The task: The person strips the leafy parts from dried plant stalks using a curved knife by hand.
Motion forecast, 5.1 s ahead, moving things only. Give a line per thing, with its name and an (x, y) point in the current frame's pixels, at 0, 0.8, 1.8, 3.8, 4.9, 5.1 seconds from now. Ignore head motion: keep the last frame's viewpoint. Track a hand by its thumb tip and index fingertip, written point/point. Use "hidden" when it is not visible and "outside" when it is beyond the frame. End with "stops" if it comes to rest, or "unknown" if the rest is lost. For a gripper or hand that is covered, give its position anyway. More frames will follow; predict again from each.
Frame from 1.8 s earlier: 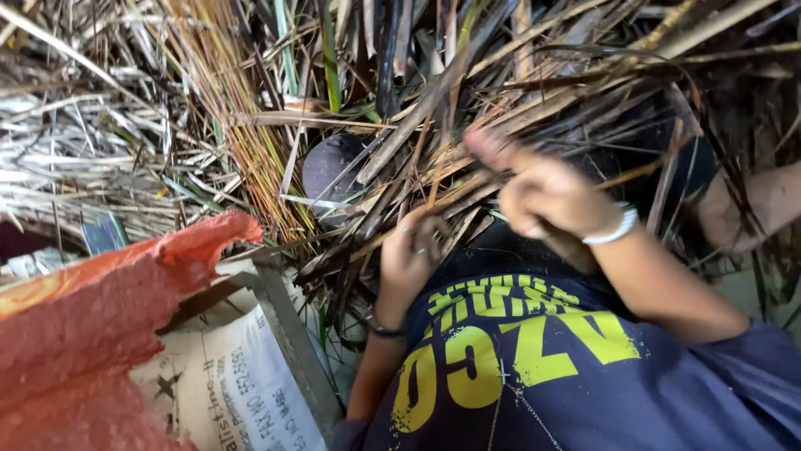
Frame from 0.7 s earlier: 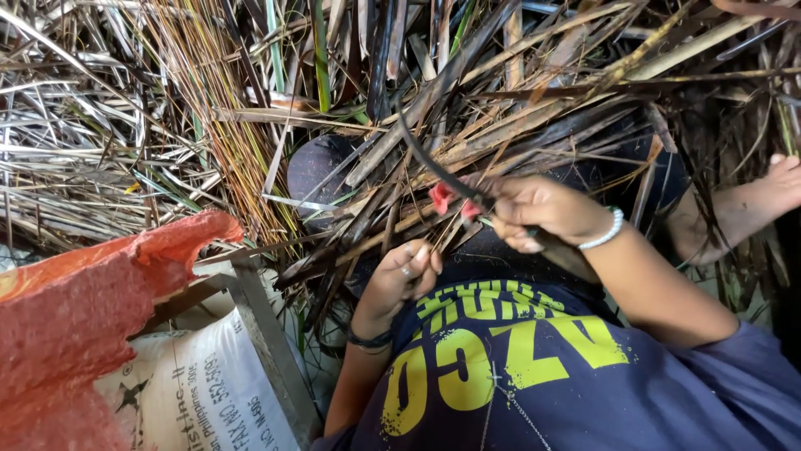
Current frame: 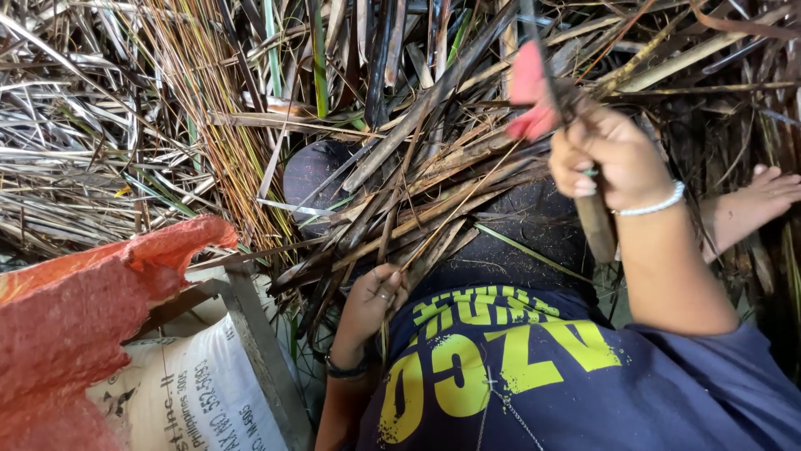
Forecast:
curved knife with wooden handle: (563, 123) (514, 167) (514, 134) (513, 219) (473, 189) (506, 135)
thin tan plant stalk: (482, 182) (455, 194) (435, 189) (219, 267) (470, 169) (473, 174)
left hand: (399, 273)/(406, 290) (387, 277)/(397, 288) (342, 290)/(351, 291) (333, 202)/(343, 201) (429, 240)/(438, 257) (430, 271)/(427, 278)
right hand: (568, 131)/(548, 105) (497, 176)/(450, 145) (524, 144)/(484, 125) (547, 239)/(490, 197) (490, 194)/(468, 185) (516, 150)/(494, 131)

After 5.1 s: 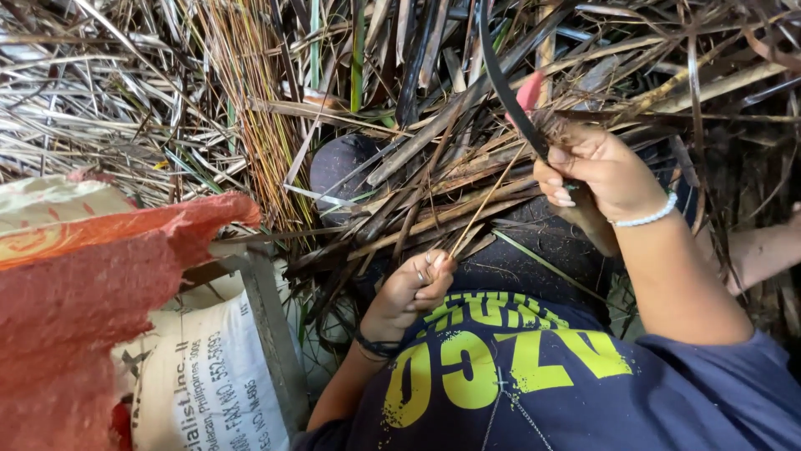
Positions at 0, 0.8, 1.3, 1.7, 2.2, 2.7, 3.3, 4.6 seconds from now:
curved knife with wooden handle: (539, 143) (462, 241) (477, 215) (591, 88) (545, 102) (545, 106) (541, 95) (470, 162)
thin tan plant stalk: (501, 179) (466, 213) (476, 199) (414, 186) hidden hidden hidden hidden
left hand: (446, 272)/(443, 277) (445, 249)/(447, 261) (445, 249)/(453, 268) (391, 240)/(393, 241) unknown
right hand: (547, 159)/(528, 138) (481, 237)/(448, 222) (498, 218)/(472, 205) (582, 104)/(593, 96) (543, 107)/(555, 115) (544, 106)/(552, 113) (545, 97)/(550, 103) (475, 165)/(455, 141)

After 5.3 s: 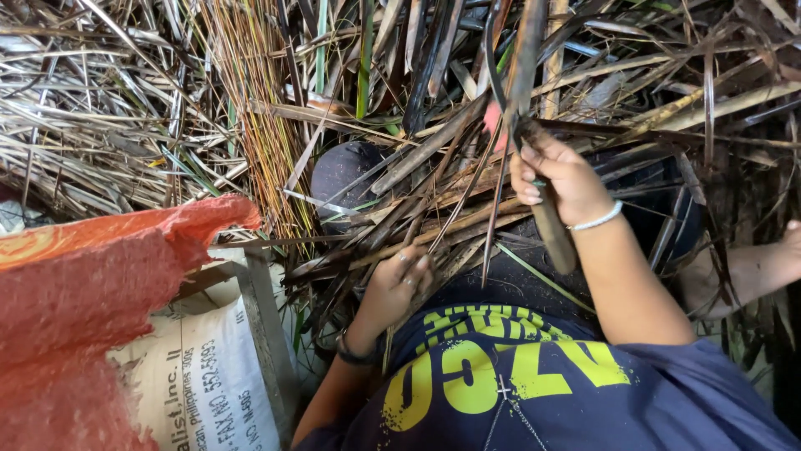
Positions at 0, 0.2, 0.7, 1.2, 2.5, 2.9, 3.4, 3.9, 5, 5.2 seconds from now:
curved knife with wooden handle: (517, 140) (529, 128) (651, 105) (462, 245) (601, 120) (521, 154) (700, 74) (677, 103) (463, 219) (455, 221)
dried brown leafy stalk: (488, 150) (485, 165) (512, 197) (538, 173) (488, 193) (493, 197) (499, 214) (485, 210) (522, 173) (513, 170)
left hand: (424, 260)/(435, 261) (399, 280)/(413, 280) (326, 295)/(334, 293) (416, 242)/(425, 235) (357, 279)/(358, 296) (347, 280)/(362, 282) (255, 344)/(267, 343) (300, 311)/(308, 297) (439, 227)/(453, 221) (438, 228)/(456, 220)
right hand: (519, 155)/(505, 143) (537, 139)/(527, 123) (648, 98)/(654, 129) (469, 250)/(457, 248) (586, 118)/(586, 104) (533, 169)/(532, 168) (710, 54)/(721, 28) (678, 88)/(670, 84) (473, 231)/(471, 256) (468, 234)/(475, 263)

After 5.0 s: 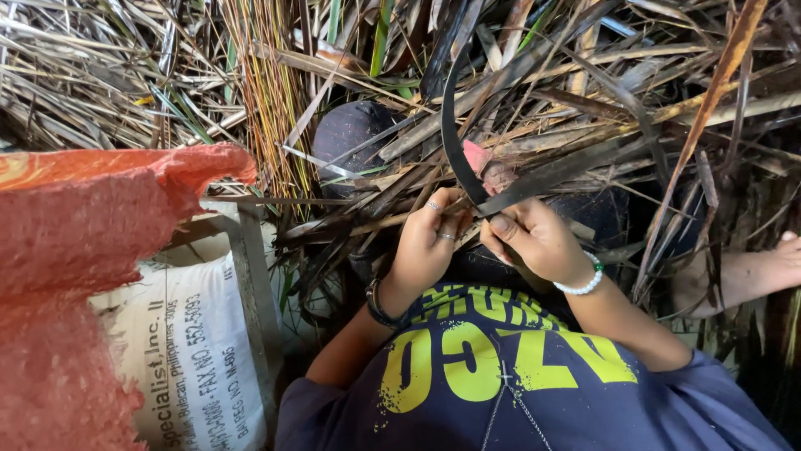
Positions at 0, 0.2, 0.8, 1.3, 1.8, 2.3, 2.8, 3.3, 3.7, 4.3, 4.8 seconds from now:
curved knife with wooden handle: (479, 198) (471, 200) (465, 210) (462, 230) (453, 228) (465, 229) (481, 211) (497, 200) (450, 217) (532, 145) (503, 177)
dried brown leafy stalk: (551, 157) (542, 151) (543, 159) (546, 136) (546, 139) (540, 147) (534, 158) (523, 163) (530, 170) (494, 173) (493, 177)
left hand: (453, 204)/(469, 200) (452, 205)/(473, 199) (445, 219)/(455, 218) (436, 229)/(448, 232) (426, 230)/(437, 217) (424, 230)/(440, 238) (415, 239)/(422, 227) (392, 243)/(408, 244) (390, 243)/(405, 250) (406, 244)/(410, 229) (399, 240)/(404, 231)
right hand: (489, 213)/(483, 238) (483, 215)/(486, 246) (490, 218)/(468, 214) (493, 239)/(495, 257) (478, 235)/(481, 245) (484, 231)/(487, 245) (495, 231)/(479, 230) (514, 200)/(521, 209) (471, 232)/(480, 243) (546, 157)/(545, 187) (508, 185)/(508, 199)

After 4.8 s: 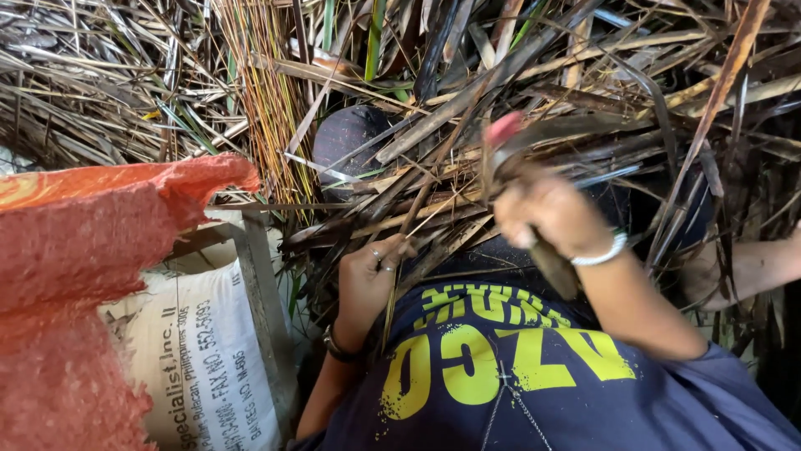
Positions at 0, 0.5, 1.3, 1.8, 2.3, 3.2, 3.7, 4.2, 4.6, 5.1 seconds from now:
curved knife with wooden handle: (504, 182) (508, 188) (492, 214) (557, 140) (545, 147) (485, 190) (751, 145) (532, 243) (528, 198) (505, 205)
dried brown leafy stalk: (494, 182) (496, 182) (465, 134) (482, 189) (486, 190) (491, 171) (507, 168) (343, 207) (478, 202) (534, 162)
left hand: (404, 248)/(408, 239) (392, 252)/(402, 249) (393, 239)/(401, 233) (373, 255)/(386, 261) (356, 257)/(368, 264) (400, 224)/(404, 218) (271, 270)/(279, 261) (363, 197)/(352, 214) (455, 246)/(436, 234) (473, 230)/(487, 229)
right hand: (510, 189)/(510, 203) (513, 187)/(512, 195) (490, 217)/(466, 204) (556, 159)/(556, 152) (548, 177)/(546, 184) (498, 198)/(481, 180) (692, 119)/(698, 136) (547, 235)/(493, 217) (532, 198)/(506, 156) (513, 209)/(495, 208)

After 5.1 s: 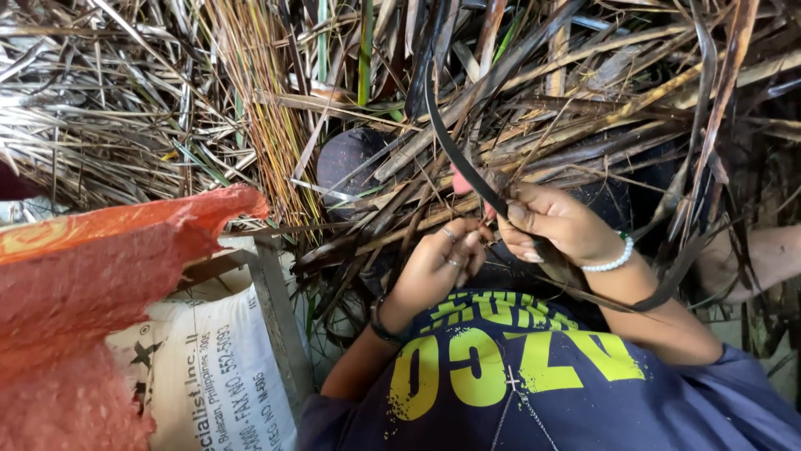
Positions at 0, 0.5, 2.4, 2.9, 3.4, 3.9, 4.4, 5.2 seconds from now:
curved knife with wooden handle: (501, 207) (613, 142) (551, 122) (554, 126) (552, 123) (552, 125) (566, 125) (488, 198)
dried brown leafy stalk: (526, 163) (492, 169) hidden (255, 110) hidden hidden hidden hidden
dried reddish-brown leafy stalk: hidden hidden hidden hidden outside outside (543, 31) (480, 83)
left hand: (472, 234)/(487, 232) (444, 250)/(454, 265) (28, 348)/(24, 309) (267, 134)/(262, 121) (445, 50)/(458, 33) (470, 5)/(470, 7) (492, 92)/(503, 98) (461, 184)/(472, 184)
right hand: (509, 210)/(491, 210) (614, 144)/(602, 164) (553, 123)/(552, 125) (560, 128)/(554, 126) (557, 132)/(538, 114) (555, 134)/(560, 140) (573, 151)/(545, 107) (494, 198)/(468, 183)

